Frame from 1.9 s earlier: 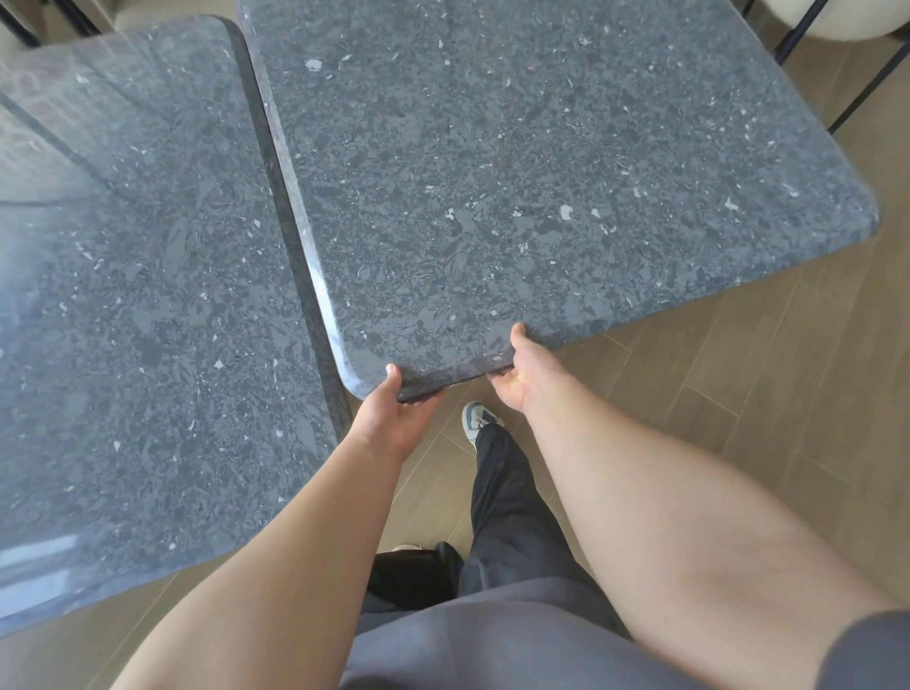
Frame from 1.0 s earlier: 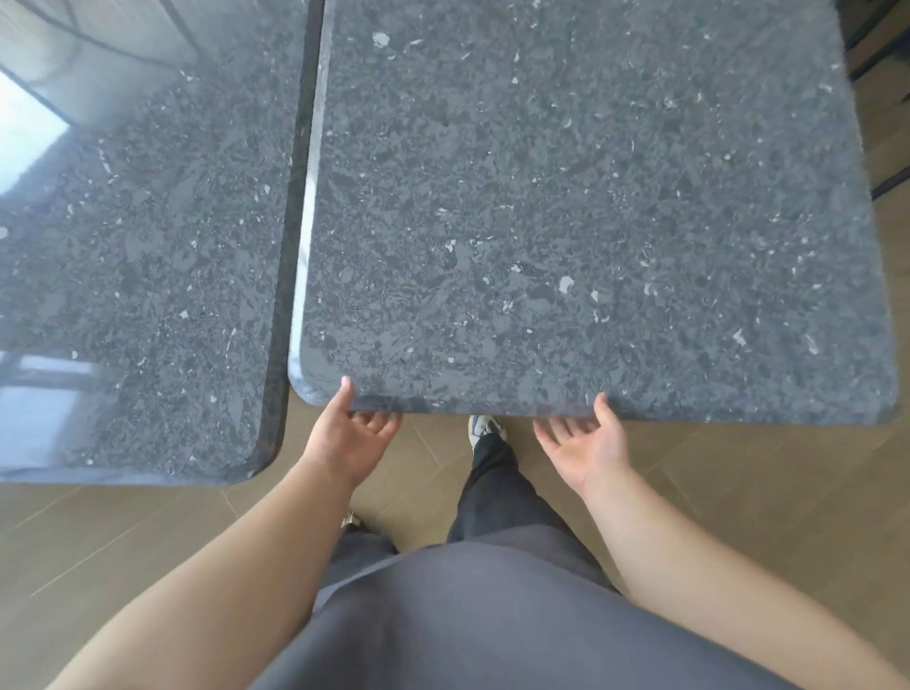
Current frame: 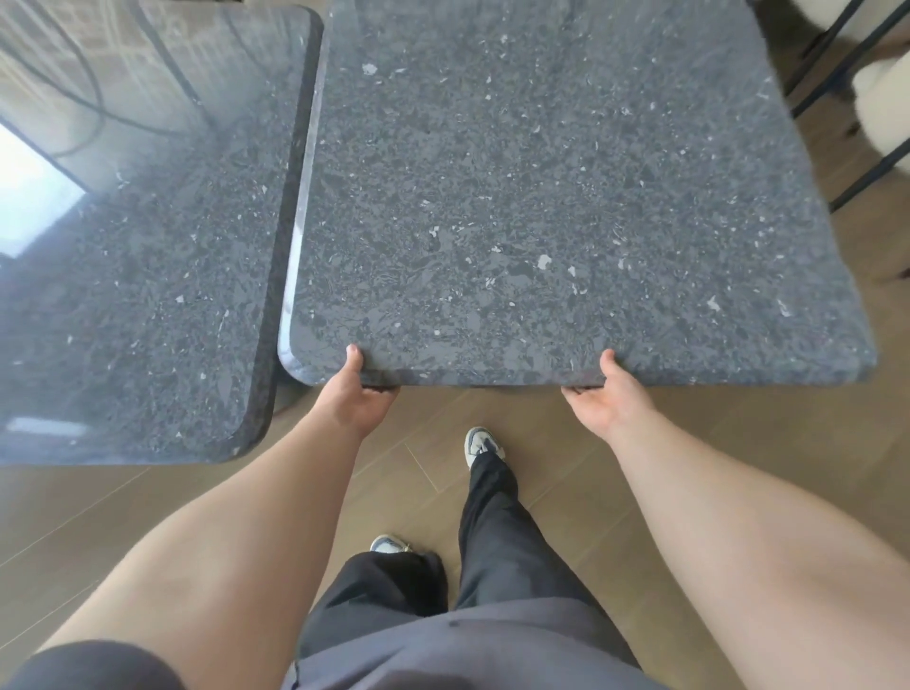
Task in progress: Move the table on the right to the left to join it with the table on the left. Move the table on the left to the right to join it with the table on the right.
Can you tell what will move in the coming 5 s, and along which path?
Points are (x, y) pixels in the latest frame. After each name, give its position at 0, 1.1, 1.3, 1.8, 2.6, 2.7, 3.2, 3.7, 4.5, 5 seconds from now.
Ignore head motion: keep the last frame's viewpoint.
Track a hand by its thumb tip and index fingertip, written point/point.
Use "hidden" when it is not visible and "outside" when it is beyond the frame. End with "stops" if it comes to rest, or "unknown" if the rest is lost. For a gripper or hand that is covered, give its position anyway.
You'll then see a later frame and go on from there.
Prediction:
square dark stone pedestal table: (557, 135) (559, 178) (555, 176) (556, 181) (562, 190) (563, 192) (559, 198) (559, 205) stops
left hand: (361, 342)/(379, 348) (356, 401)/(378, 407) (357, 402)/(381, 409) (355, 404)/(378, 410) (358, 416)/(376, 426) (357, 421)/(376, 431) (354, 440)/(367, 443) (318, 464)/(329, 470) outside outside
right hand: (600, 346)/(580, 360) (606, 401)/(589, 407) (605, 404)/(585, 410) (605, 405)/(584, 413) (607, 425)/(593, 428) (607, 429)/(592, 432) (609, 432)/(590, 435) (587, 441)/(593, 445) (607, 405)/(581, 407) outside

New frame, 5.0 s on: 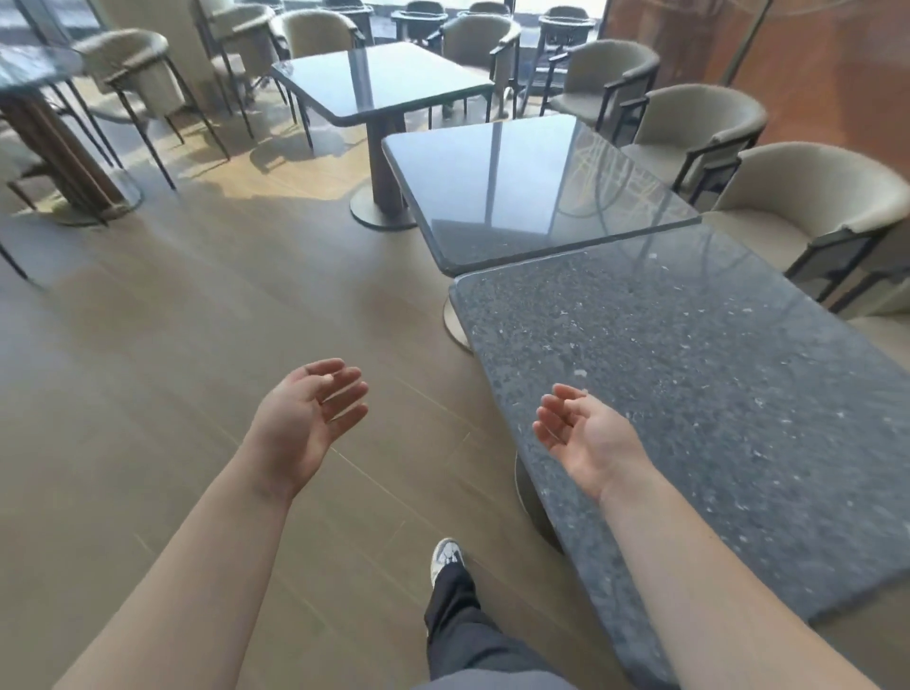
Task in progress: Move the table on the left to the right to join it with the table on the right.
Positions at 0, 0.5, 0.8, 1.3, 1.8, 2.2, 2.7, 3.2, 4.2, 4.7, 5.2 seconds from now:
left hand: (327, 382)/(342, 367) (431, 615)/(451, 574) outside outside outside outside outside outside outside outside (909, 344)/(902, 333)
right hand: (564, 409)/(551, 392) (817, 532)/(793, 505) outside outside outside outside outside outside outside outside (796, 254)/(788, 258)

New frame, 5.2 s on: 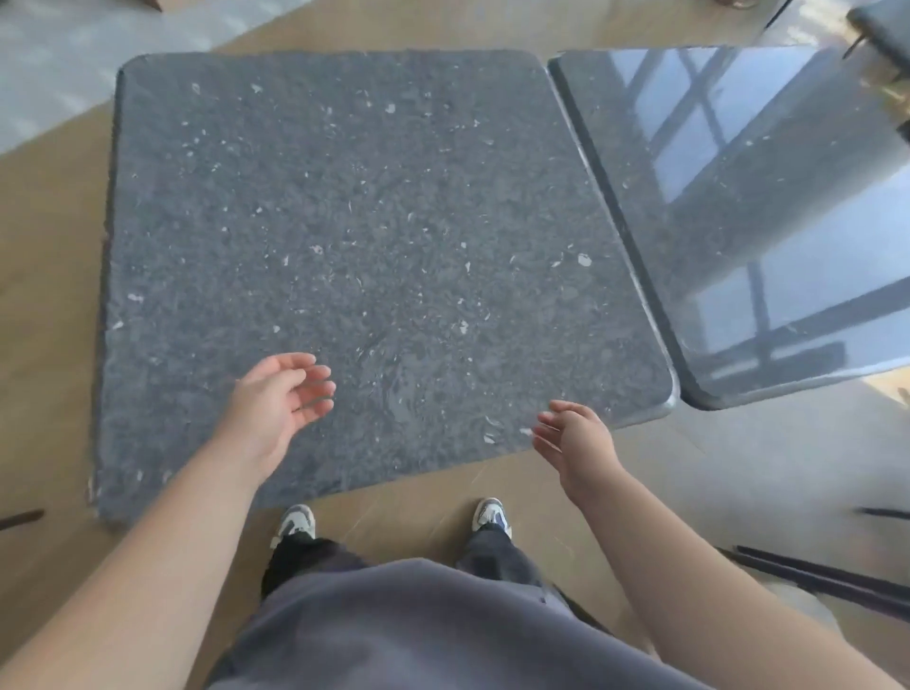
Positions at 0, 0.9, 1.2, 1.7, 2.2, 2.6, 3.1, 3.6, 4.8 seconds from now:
square dark stone pedestal table: (377, 242) (366, 229) (362, 228) (364, 223) (370, 231) (371, 230) (372, 231) stops
left hand: (299, 380)/(314, 367) (341, 452)/(361, 461) (341, 444)/(350, 449) (337, 440)/(352, 444) (342, 443)/(355, 448) (342, 444)/(352, 448) (341, 445)/(354, 448) (341, 445)/(356, 449) (346, 458)/(357, 471)
right hand: (558, 426)/(549, 408) (575, 405)/(552, 418) (570, 403)/(554, 406) (572, 402)/(558, 409) (571, 404)/(555, 413) (571, 406)/(555, 415) (572, 407)/(556, 415) (573, 408)/(555, 414) (571, 420)/(563, 418)

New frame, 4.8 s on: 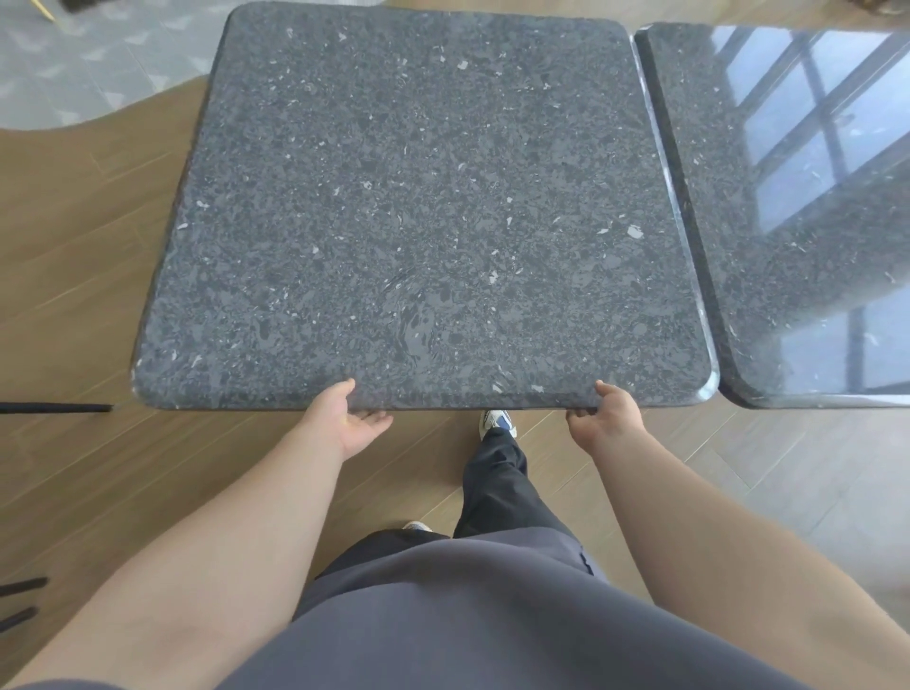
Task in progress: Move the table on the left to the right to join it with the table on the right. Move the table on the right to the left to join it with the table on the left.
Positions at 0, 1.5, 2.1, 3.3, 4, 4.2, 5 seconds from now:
left hand: (356, 376)/(366, 395) (252, 139)/(262, 144) outside (240, 173)/(250, 174) (710, 300)/(760, 300) (761, 231)/(802, 222) (845, 48)/(889, 9)
right hand: (587, 382)/(580, 382) (327, 454)/(346, 426) outside outside/(324, 687) outside outside outside

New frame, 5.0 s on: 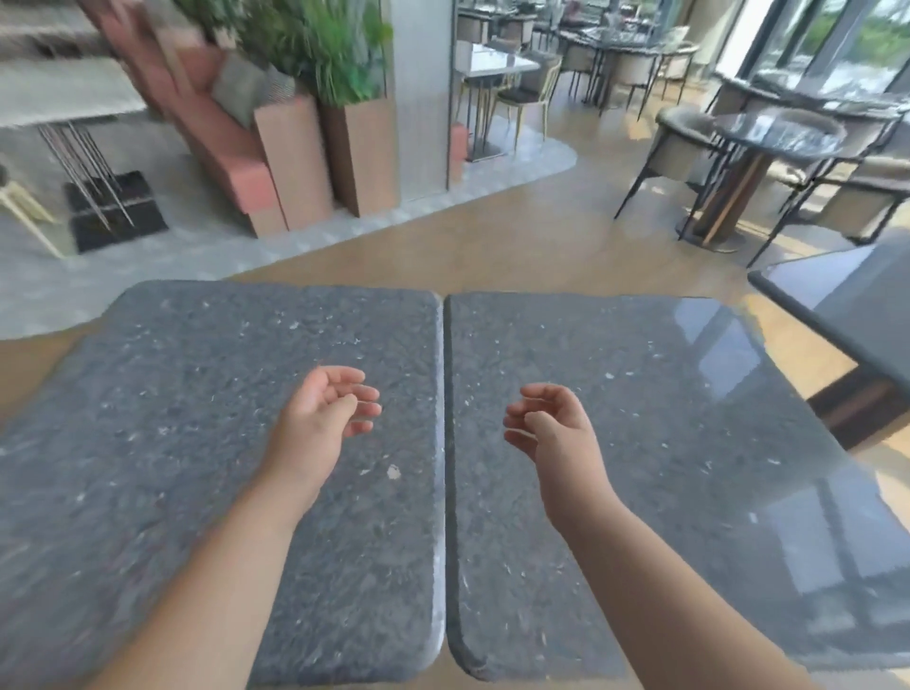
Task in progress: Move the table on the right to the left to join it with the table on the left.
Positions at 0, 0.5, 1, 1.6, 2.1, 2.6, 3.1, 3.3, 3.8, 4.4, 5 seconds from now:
square dark stone pedestal table: (860, 302) (860, 302) (860, 302) (860, 302) (860, 302) (860, 302) outside outside outside outside outside
left hand: (344, 403)/(360, 383) (405, 414)/(422, 393) (734, 451)/(763, 441) outside outside outside outside outside outside outside outside
right hand: (535, 427)/(521, 395) (588, 424)/(575, 394) outside outside outside outside outside outside outside outside outside

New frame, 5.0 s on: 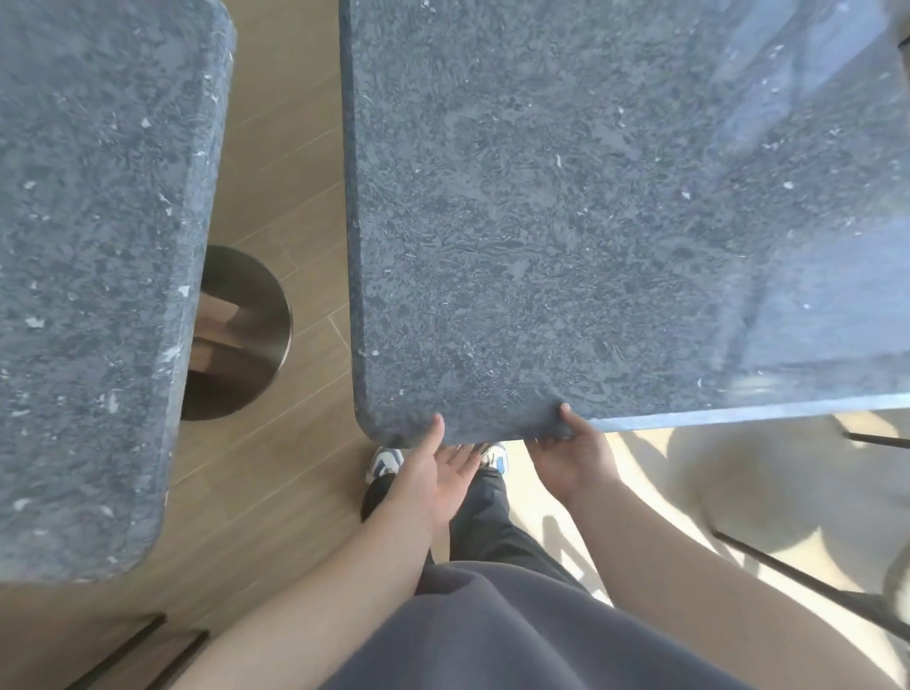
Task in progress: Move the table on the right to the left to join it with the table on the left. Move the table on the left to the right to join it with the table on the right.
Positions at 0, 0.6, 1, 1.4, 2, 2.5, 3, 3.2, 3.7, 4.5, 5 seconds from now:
square dark stone pedestal table: (626, 164) (596, 190) (580, 184) (569, 195) (571, 202) (557, 220) (555, 215) (571, 221) (574, 220) (534, 268) (553, 254)
left hand: (440, 413)/(456, 425) (454, 396)/(461, 404) (371, 383)/(381, 393) (326, 371)/(332, 383) (372, 372)/(382, 382) (372, 380)/(382, 389) (356, 386)/(371, 395) (353, 386)/(363, 395) (356, 385)/(362, 388) (331, 448)/(344, 456) (318, 472)/(333, 476)
right hand: (550, 407)/(541, 402) (618, 387)/(596, 386) (534, 396)/(513, 400) (483, 400)/(467, 399) (497, 407)/(480, 407) (491, 410)/(480, 416) (483, 419)/(471, 417) (483, 422)/(468, 421) (481, 419)/(466, 420) (455, 482)/(446, 475) (455, 494)/(444, 497)

